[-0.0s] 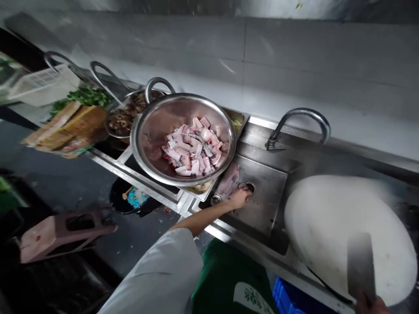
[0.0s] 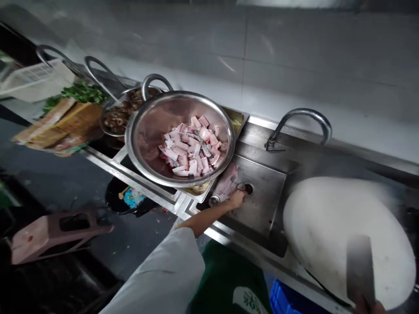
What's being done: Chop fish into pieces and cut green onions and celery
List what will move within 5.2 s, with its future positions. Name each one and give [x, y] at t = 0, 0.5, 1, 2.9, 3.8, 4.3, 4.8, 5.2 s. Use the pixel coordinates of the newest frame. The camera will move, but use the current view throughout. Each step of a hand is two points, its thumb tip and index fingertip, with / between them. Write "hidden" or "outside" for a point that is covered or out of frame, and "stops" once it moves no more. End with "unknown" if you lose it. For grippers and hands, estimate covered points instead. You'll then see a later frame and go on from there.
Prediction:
steel cleaver: hidden hidden hidden [417, 263] outside outside [416, 256] outside
large fish fillet: [228, 181] [229, 181] [265, 186] [369, 291] [219, 227] [360, 277] [352, 280] [342, 268]
left hand: [212, 194]/[213, 192] [201, 182]/[198, 186] [229, 185]/[226, 185] [287, 231]/[282, 216] [206, 206]/[201, 201] [308, 240]/[289, 225] [268, 224]/[256, 227] [258, 212]/[253, 219]

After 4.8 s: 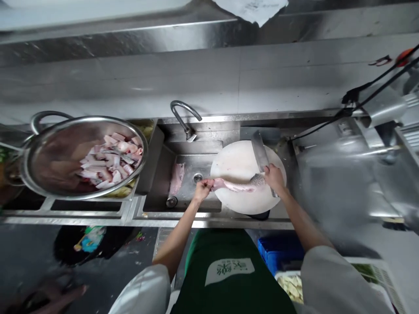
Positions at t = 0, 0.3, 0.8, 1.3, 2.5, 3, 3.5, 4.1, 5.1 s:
steel cleaver: [260, 154] [274, 162] [263, 158] [252, 144] [262, 135] [250, 165] [251, 170] [243, 146] [225, 173]
large fish fillet: [236, 185] [239, 181] [242, 172] [233, 167] [235, 165] [234, 172] [234, 170] [231, 165] [221, 160]
left hand: [184, 177]/[180, 183] [181, 173]/[179, 179] [179, 179]/[175, 185] [179, 184]/[178, 187] [180, 186]/[177, 189] [179, 191]/[176, 194] [213, 176]/[214, 175] [194, 177]/[197, 176] [185, 186]/[184, 186]
right hand: [233, 166]/[234, 168] [246, 176]/[247, 179] [237, 171]/[236, 174] [230, 158]/[233, 158] [240, 146]/[243, 147] [230, 187]/[229, 184] [232, 195]/[231, 192] [218, 167]/[219, 166] [210, 204]/[210, 204]

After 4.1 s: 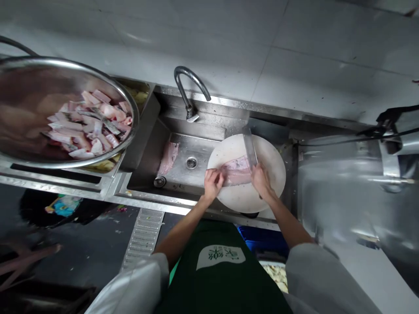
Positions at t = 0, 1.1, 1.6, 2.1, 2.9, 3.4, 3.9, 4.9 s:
steel cleaver: [250, 150] [225, 174] [220, 160] [234, 186] [242, 179] [230, 177] [221, 172] [271, 175]
large fish fillet: [238, 171] [226, 164] [233, 169] [239, 165] stops
left hand: [192, 172]/[195, 171] [181, 179]/[179, 178] [184, 180]/[180, 179] [189, 180]/[181, 183] [192, 180]/[190, 180] [200, 185]/[202, 186] [196, 190]/[196, 191] [196, 182]/[198, 179]
right hand: [219, 166]/[220, 165] [203, 202]/[203, 201] [195, 177]/[197, 177] [213, 203]/[214, 204] [222, 194]/[223, 194] [212, 190]/[214, 191] [208, 191]/[211, 190] [246, 195]/[245, 198]

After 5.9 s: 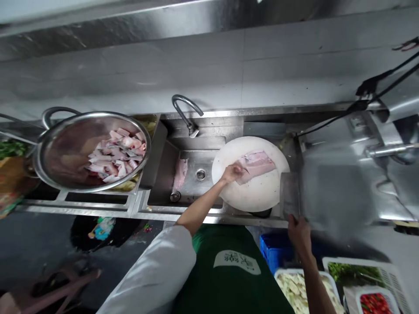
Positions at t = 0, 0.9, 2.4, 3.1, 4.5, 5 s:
steel cleaver: [291, 194] [240, 167] [213, 147] [212, 150] [245, 177] [233, 197]
large fish fillet: [238, 154] [250, 153] [250, 153] [250, 153] [250, 153] [256, 160]
cut fish section: hidden [229, 174] [227, 169] [226, 172] [230, 157] hidden
right hand: [258, 213]/[258, 216] [220, 182]/[219, 181] [199, 168]/[202, 168] [198, 170]/[201, 170] [233, 199]/[236, 200] [211, 208]/[212, 207]

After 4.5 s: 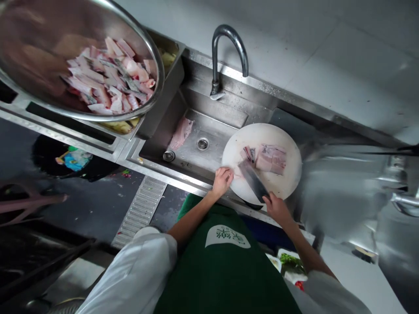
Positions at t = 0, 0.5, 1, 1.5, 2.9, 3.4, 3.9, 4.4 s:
steel cleaver: [253, 181] [233, 194] [263, 180] [246, 165] [235, 162] [230, 154] [256, 177] [241, 152]
large fish fillet: [271, 160] [273, 169] [262, 147] stops
cut fish section: hidden hidden [241, 170] [228, 172] [229, 175] [228, 177] [238, 179] [236, 177]
left hand: [198, 170]/[200, 171] [233, 153]/[234, 151] [208, 159]/[204, 162] [195, 168]/[190, 169] [203, 169]/[205, 169] [203, 174]/[202, 168] [212, 174]/[212, 169] [212, 173]/[213, 172]
right hand: [232, 196]/[234, 197] [209, 196]/[209, 195] [236, 188]/[235, 187] [227, 179]/[227, 179] [214, 182]/[213, 177] [207, 169]/[206, 170] [231, 190]/[229, 188] [218, 163]/[216, 164]

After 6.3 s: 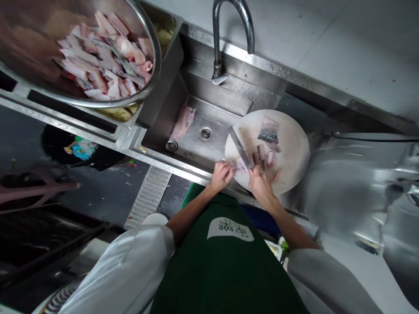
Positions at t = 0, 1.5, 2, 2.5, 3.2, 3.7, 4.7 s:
steel cleaver: hidden hidden [230, 184] [264, 175] [254, 153] [252, 162] [246, 161]
large fish fillet: [268, 130] [268, 130] hidden hidden [251, 172] [250, 169] [243, 168]
cut fish section: [237, 165] [237, 170] [273, 166] stops

